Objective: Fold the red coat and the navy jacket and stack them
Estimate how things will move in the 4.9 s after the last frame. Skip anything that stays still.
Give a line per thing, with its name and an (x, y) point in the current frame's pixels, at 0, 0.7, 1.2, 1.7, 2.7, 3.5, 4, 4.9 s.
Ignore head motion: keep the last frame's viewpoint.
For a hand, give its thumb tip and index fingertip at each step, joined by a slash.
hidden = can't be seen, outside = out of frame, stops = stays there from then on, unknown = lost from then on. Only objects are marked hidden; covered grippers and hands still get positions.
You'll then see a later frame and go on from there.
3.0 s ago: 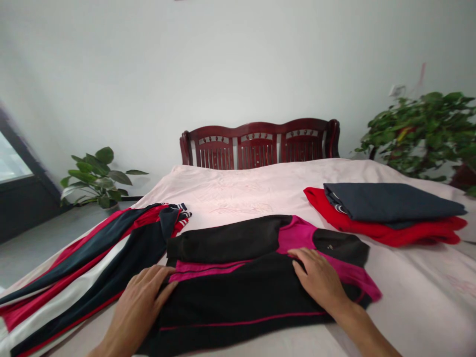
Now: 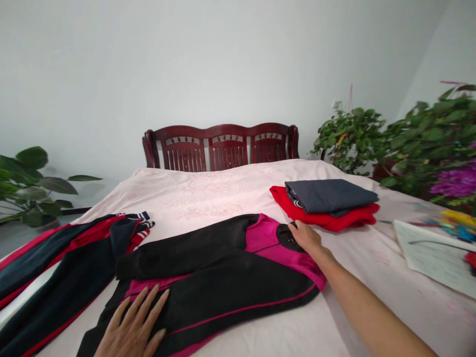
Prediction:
black and magenta jacket: (219, 278) (220, 277) (224, 280) (226, 278) (251, 271) (255, 272) (256, 273) (197, 296)
left hand: (156, 332)/(173, 312) (159, 330)/(175, 299) (143, 317)/(153, 289) (122, 305)/(102, 294) (249, 254)/(242, 227) (201, 262)/(197, 246) (204, 254)/(206, 252) (128, 276)/(119, 266)
right hand: (291, 223)/(295, 227) (291, 228)/(289, 219) (274, 228)/(280, 221) (140, 287)/(154, 257) (238, 225)/(225, 229) (226, 238)/(223, 229) (239, 247)/(239, 235) (224, 227)/(221, 222)

